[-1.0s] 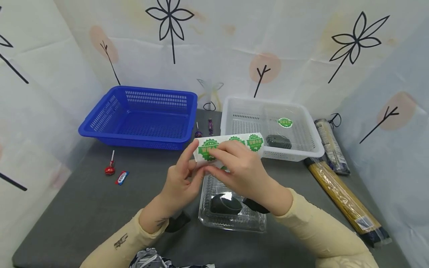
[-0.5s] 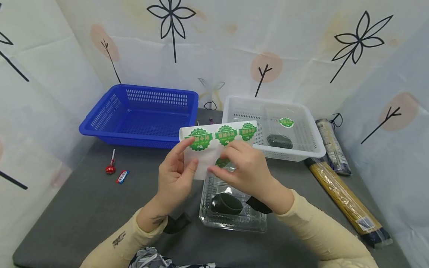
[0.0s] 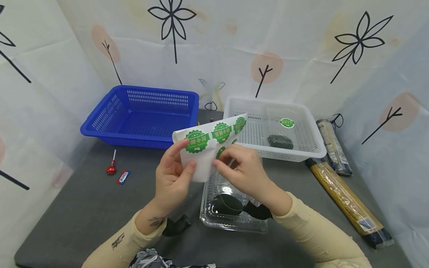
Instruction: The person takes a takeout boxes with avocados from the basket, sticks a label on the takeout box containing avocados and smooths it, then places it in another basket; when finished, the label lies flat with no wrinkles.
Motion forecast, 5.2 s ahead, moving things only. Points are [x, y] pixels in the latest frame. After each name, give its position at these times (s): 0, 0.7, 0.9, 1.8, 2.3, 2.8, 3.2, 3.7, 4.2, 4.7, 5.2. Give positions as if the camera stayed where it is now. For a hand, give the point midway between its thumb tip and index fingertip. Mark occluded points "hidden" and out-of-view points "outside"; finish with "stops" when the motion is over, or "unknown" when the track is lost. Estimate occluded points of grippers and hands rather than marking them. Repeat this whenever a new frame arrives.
white sheet of green stickers: [208, 146] [198, 147] [176, 149] [161, 195] stops
round green label: [219, 159] [219, 160] [224, 161] [234, 167] [230, 173] [235, 179] stops
clear takeout box with avocado: [234, 199] [234, 199] [234, 199] [234, 199] [234, 199] [234, 199] [234, 199] [234, 199] [234, 199] [234, 199] [243, 193]
left hand: [190, 153] [173, 152] [143, 153] [181, 168] [221, 166] [227, 179] [231, 185] [232, 195] [227, 197] [205, 179] [212, 189]
right hand: [213, 164] [222, 165] [233, 165] [242, 170] [235, 170] [239, 181] [241, 182] [237, 179] [248, 187] [319, 155] [316, 149]

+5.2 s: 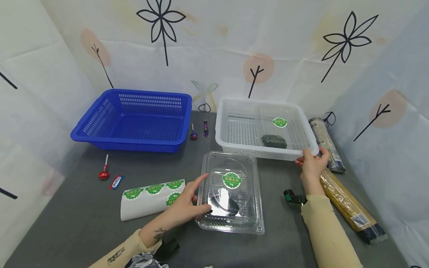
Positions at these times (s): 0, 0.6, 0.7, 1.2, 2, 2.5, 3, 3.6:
round green label: [231, 180] [233, 180] [234, 179] [249, 158] [247, 102] [247, 108] [245, 110] hidden
clear takeout box with avocado: [231, 193] [230, 194] [231, 195] [244, 178] [244, 114] [244, 118] [244, 119] hidden
left hand: [206, 191] [204, 191] [204, 190] [211, 165] [223, 107] [226, 112] [229, 115] unknown

